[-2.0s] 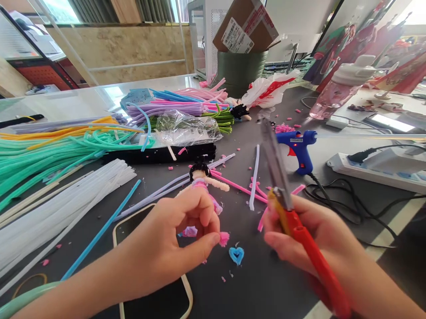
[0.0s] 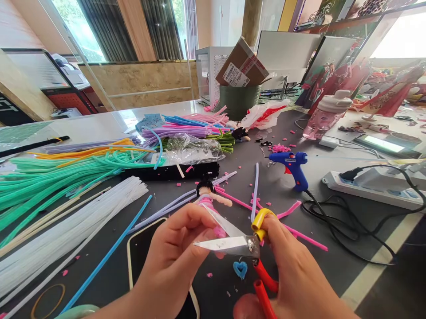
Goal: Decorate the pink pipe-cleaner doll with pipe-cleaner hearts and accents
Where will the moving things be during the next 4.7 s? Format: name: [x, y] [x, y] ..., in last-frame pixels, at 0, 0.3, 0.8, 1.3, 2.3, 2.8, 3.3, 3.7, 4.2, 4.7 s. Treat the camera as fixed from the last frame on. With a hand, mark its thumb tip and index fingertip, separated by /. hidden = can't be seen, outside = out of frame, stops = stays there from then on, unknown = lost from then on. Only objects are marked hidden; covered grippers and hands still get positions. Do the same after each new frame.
scissors with red and yellow handles: [252, 245] [252, 247] [252, 245] [252, 244] [255, 242] [253, 243] [253, 240] [283, 225] [267, 233] [262, 232]
small pink pipe-cleaner heart: [219, 233] [219, 235] hidden hidden [219, 230] [218, 230] [218, 231] [217, 231] [220, 224] [220, 220]
left hand: [225, 231]/[219, 238] [229, 236]/[225, 238] [229, 229]/[221, 238] [227, 232]/[219, 242] [226, 230]/[219, 235] [229, 233]/[218, 240] [226, 230]/[219, 235] [224, 232]/[215, 243] [230, 229]/[222, 224] [230, 227]/[220, 217]
right hand: [221, 305]/[248, 235] [225, 295]/[249, 239] [221, 301]/[258, 252] [222, 279]/[260, 249] [232, 283]/[263, 243] [236, 273]/[267, 246] [259, 249]/[271, 256] [261, 243]/[279, 237] [262, 249]/[277, 240] [256, 243]/[271, 235]

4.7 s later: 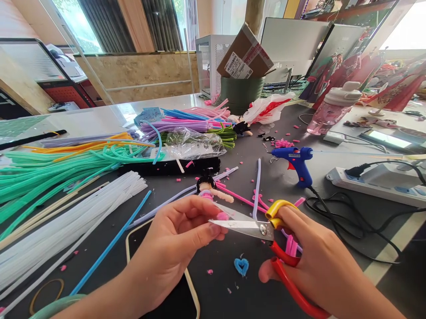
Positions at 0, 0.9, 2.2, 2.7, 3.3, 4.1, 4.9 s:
scissors with red and yellow handles: [265, 229] [267, 232] [266, 234] [277, 227] [266, 233] [272, 224] [289, 229]
small pink pipe-cleaner heart: [222, 218] [223, 226] [222, 234] [222, 228] [222, 231] [218, 227] [213, 222]
left hand: [233, 226]/[221, 215] [235, 225]/[226, 221] [232, 231]/[226, 231] [232, 230]/[220, 226] [233, 226]/[227, 227] [229, 225]/[219, 230] [226, 217]/[216, 225]
right hand: [258, 241]/[275, 233] [261, 237]/[285, 230] [266, 233]/[293, 243] [270, 231]/[289, 228] [261, 234]/[284, 234] [274, 224]/[292, 239] [291, 219]/[319, 233]

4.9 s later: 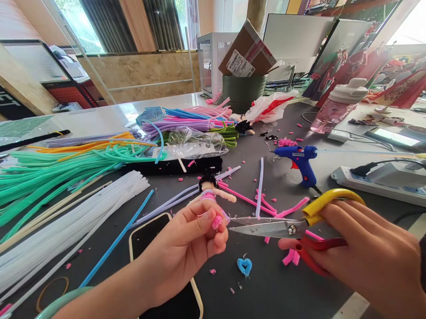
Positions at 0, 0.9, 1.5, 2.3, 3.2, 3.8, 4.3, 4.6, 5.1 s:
scissors with red and yellow handles: [294, 229] [289, 234] [291, 225] [302, 230] [305, 238] [304, 238] [304, 240] [303, 241] [315, 236]
small pink pipe-cleaner heart: [217, 222] [219, 227] [225, 216] [224, 223] [226, 233] [225, 236] [226, 238] [226, 239] [224, 231]
left hand: [231, 217]/[220, 225] [234, 219]/[226, 216] [233, 226]/[228, 219] [230, 227]/[222, 235] [229, 236]/[216, 245] [228, 237]/[221, 245] [228, 242]/[219, 248] [230, 244]/[220, 248] [227, 232]/[220, 240]
right hand: [296, 219]/[325, 233] [313, 229]/[331, 256] [315, 217]/[327, 240] [316, 219]/[337, 243] [314, 236]/[327, 239] [319, 224]/[330, 242] [317, 242]/[338, 257] [317, 255]/[329, 250] [312, 221]/[337, 236]

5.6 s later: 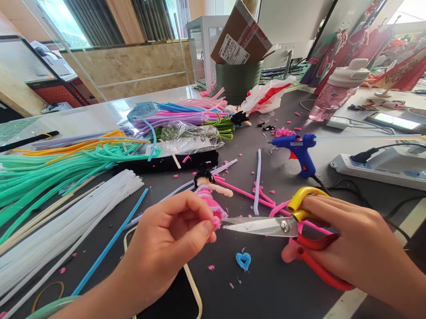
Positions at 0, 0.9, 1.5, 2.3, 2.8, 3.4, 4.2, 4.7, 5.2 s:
scissors with red and yellow handles: [288, 226] [283, 227] [281, 226] [281, 224] [283, 222] [280, 224] [279, 224] [287, 221] [294, 226]
small pink pipe-cleaner heart: [216, 222] [218, 222] [218, 221] [218, 218] [217, 217] [217, 219] [217, 216] [220, 225] [219, 233]
left hand: [212, 227]/[212, 232] [220, 227]/[220, 228] [219, 224]/[217, 227] [223, 221]/[219, 228] [222, 219]/[217, 226] [222, 222]/[216, 227] [227, 219]/[218, 223] [225, 229]/[214, 243] [226, 235]/[210, 247]
right hand: [285, 225]/[302, 231] [287, 229]/[303, 232] [294, 226]/[305, 234] [285, 223]/[303, 230] [291, 218]/[308, 231] [283, 224]/[303, 231] [286, 222]/[304, 231] [286, 206]/[315, 224] [301, 207]/[325, 230]

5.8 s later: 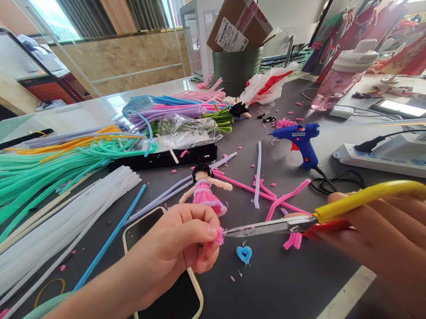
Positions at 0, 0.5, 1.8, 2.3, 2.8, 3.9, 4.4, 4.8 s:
scissors with red and yellow handles: [301, 224] [301, 227] [302, 231] [299, 228] [298, 215] [256, 230] [255, 228] [255, 227]
small pink pipe-cleaner heart: [219, 237] [219, 242] [219, 253] [218, 249] [217, 232] [224, 231] [224, 227] [223, 224]
left hand: [221, 241]/[209, 246] [224, 243]/[211, 248] [221, 258]/[210, 260] [221, 253]/[209, 256] [224, 234]/[210, 243] [251, 243]/[222, 236] [241, 228]/[220, 233] unknown
right hand: [317, 220]/[324, 228] [312, 203]/[339, 232] [327, 211]/[328, 226] [316, 204]/[347, 241] [295, 199]/[330, 218] [248, 242]/[270, 227] [254, 235]/[271, 224] [257, 231]/[277, 233]

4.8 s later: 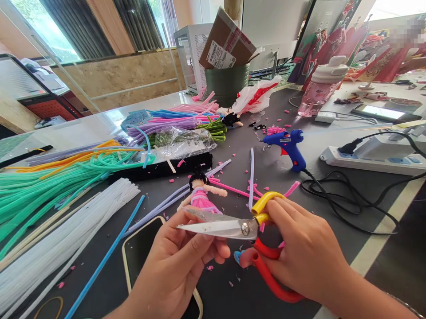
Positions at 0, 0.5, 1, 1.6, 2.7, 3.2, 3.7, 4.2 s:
scissors with red and yellow handles: [248, 229] [266, 212] [250, 230] [250, 235] [259, 217] [270, 213] [280, 210] [272, 208]
small pink pipe-cleaner heart: [214, 225] [213, 222] [214, 229] [213, 233] [213, 227] [211, 219] [211, 218] [238, 256]
right hand: [249, 233]/[267, 233] [245, 233]/[269, 216] [240, 256]/[257, 227] [239, 264]/[260, 237] [244, 243]/[273, 233] unknown

